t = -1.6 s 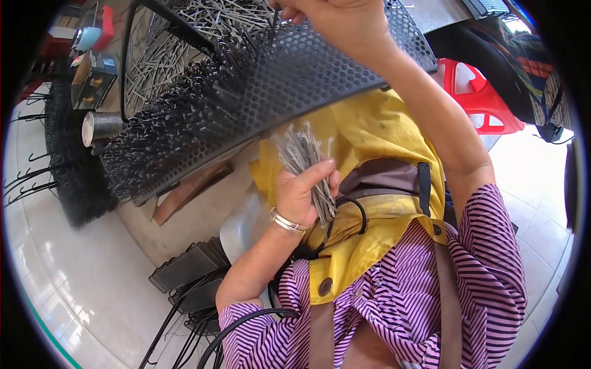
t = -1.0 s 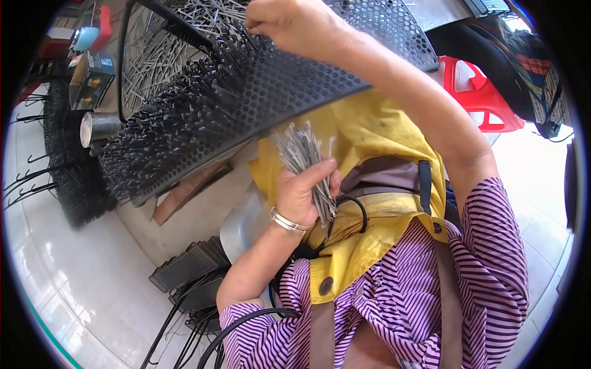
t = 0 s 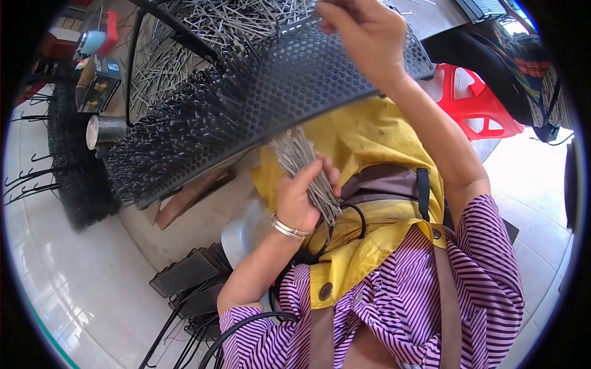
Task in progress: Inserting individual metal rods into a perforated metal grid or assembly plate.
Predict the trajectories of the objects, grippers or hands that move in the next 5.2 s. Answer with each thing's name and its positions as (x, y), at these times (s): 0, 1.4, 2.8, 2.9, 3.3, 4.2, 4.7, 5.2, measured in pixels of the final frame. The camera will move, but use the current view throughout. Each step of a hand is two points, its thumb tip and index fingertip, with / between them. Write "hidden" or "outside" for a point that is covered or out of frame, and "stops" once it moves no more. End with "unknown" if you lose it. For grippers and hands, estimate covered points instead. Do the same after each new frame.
left hand: (317, 163)/(321, 158) (329, 171)/(328, 157) (327, 169)/(333, 171) (328, 169)/(333, 171) unknown
right hand: (326, 13)/(328, 5) (329, 147)/(327, 140) (283, 44)/(273, 40) (281, 43)/(269, 38) (273, 52)/(276, 45) (255, 28)/(258, 29) (253, 41)/(254, 39) (238, 43)/(232, 40)

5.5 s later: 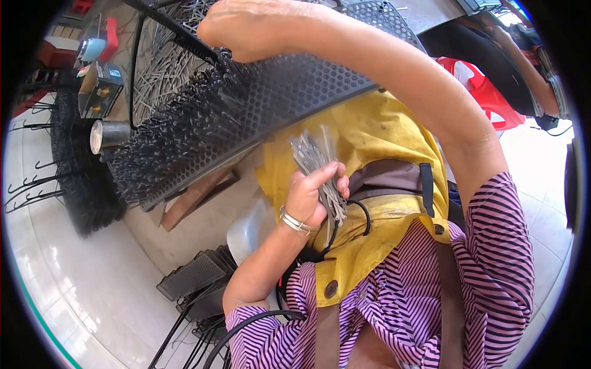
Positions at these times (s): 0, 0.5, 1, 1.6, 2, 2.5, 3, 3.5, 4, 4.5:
bundle of grey metal rods: (322, 175) (321, 177) (322, 173) (315, 174) (316, 171) (317, 172) (324, 171) (334, 196) (320, 173) (319, 173)
left hand: (332, 164)/(339, 168) (332, 168)/(338, 171) (333, 163)/(339, 169) (324, 165)/(327, 163) (326, 164)/(330, 165) (325, 164)/(331, 165) (334, 164)/(338, 165) (351, 198)/(352, 189) (340, 171)/(344, 165) (337, 172)/(344, 169)
right hand: (232, 44)/(220, 42) (248, 52)/(242, 44) (241, 53)/(233, 50) (241, 60)/(237, 57) (248, 60)/(245, 53) (248, 66)/(246, 58) (319, 117)/(323, 109) (347, 169)/(345, 159) (342, 145)/(340, 136) (340, 146)/(340, 143)

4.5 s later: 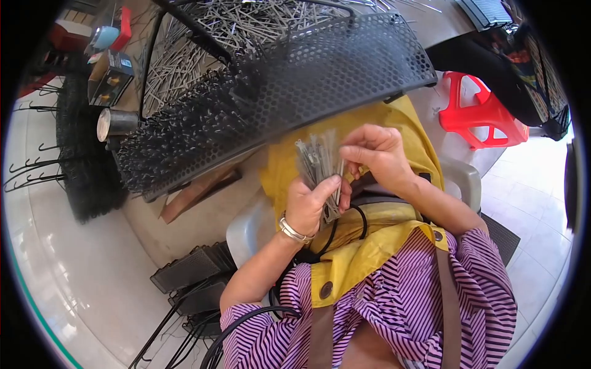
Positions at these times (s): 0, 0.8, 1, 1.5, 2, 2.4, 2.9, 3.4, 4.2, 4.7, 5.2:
thin metal rod: (341, 171) (309, 45) (295, 44) (282, 44) hidden hidden hidden hidden hidden hidden hidden
thin metal rod: hidden hidden hidden hidden hidden hidden hidden hidden (348, 56) (272, 53) hidden
left hand: (339, 177)/(347, 175) (336, 177)/(343, 182) (337, 177)/(344, 184) (338, 177)/(344, 183) (338, 178)/(345, 183) (338, 180)/(344, 184) (339, 180)/(344, 186) (333, 175)/(339, 179) (330, 172)/(334, 183) (336, 174)/(337, 184) (337, 176)/(338, 186)
right hand: (344, 152)/(345, 149) (342, 27)/(339, 24) (323, 26)/(321, 22) (307, 26)/(300, 23) (281, 36)/(279, 32) (277, 18)/(276, 15) (288, 38)/(279, 34) (344, 139)/(341, 131) (373, 47)/(370, 46) (293, 30)/(292, 29) (274, 42)/(271, 39)

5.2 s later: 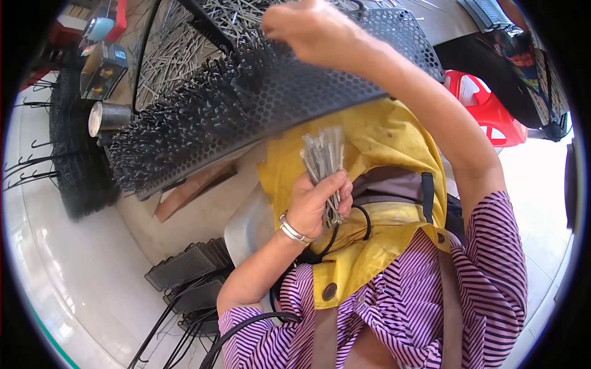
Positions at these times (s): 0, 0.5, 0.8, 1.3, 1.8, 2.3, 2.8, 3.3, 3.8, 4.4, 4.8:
bundle of grey metal rods: (326, 176) (323, 176) (323, 175) (320, 174) (319, 176) (313, 175) (310, 171) (311, 169) (311, 174) (308, 172) (307, 172)
thin metal rod: hidden hidden hidden hidden (338, 153) (342, 138) (321, 118) (312, 118) (323, 121) (309, 123) (307, 124)
thin metal rod: hidden hidden hidden hidden hidden hidden hidden (350, 98) (338, 123) (330, 25) (303, 28)
thin metal rod: hidden hidden hidden hidden hidden hidden hidden (344, 115) (341, 151) (334, 131) (332, 133)
left hand: (340, 174)/(340, 184) (338, 174)/(338, 181) (337, 173)/(339, 181) (335, 171)/(336, 179) (336, 173)/(341, 173) (329, 171)/(338, 170) (328, 168)/(332, 167) (327, 165)/(333, 167) (331, 169)/(336, 172) (329, 168)/(330, 174) (326, 170)/(329, 174)
right hand: (276, 32)/(273, 29) (290, 39)/(289, 30) (276, 21)/(275, 19) (299, 67)/(300, 51) (341, 129)/(342, 128) (354, 102)/(354, 108) (349, 102)/(347, 96) (368, 68)/(365, 63) (339, 110)/(337, 102) (358, 15)/(358, 3) outside

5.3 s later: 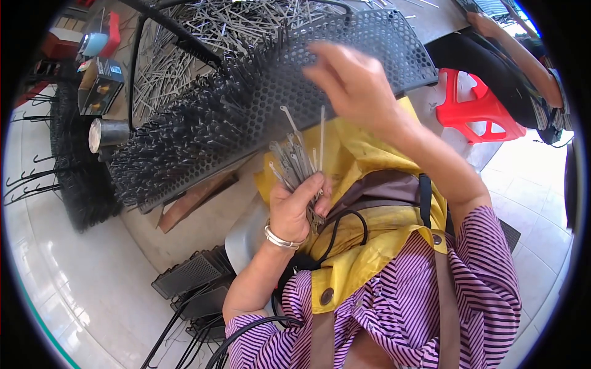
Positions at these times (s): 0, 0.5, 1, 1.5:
bundle of grey metal rods: (299, 180) (298, 179) (302, 180) (311, 184)
thin metal rod: (295, 131) (289, 134) (296, 133) (321, 150)
thin metal rod: (322, 137) (317, 34) (277, 50) hidden
left hand: (320, 177)/(322, 179) (312, 172)/(316, 178) (319, 177)/(321, 182) (329, 184)/(332, 187)
right hand: (318, 74)/(314, 51) (339, 28)/(338, 24) (292, 40)/(282, 25) (315, 113)/(312, 111)

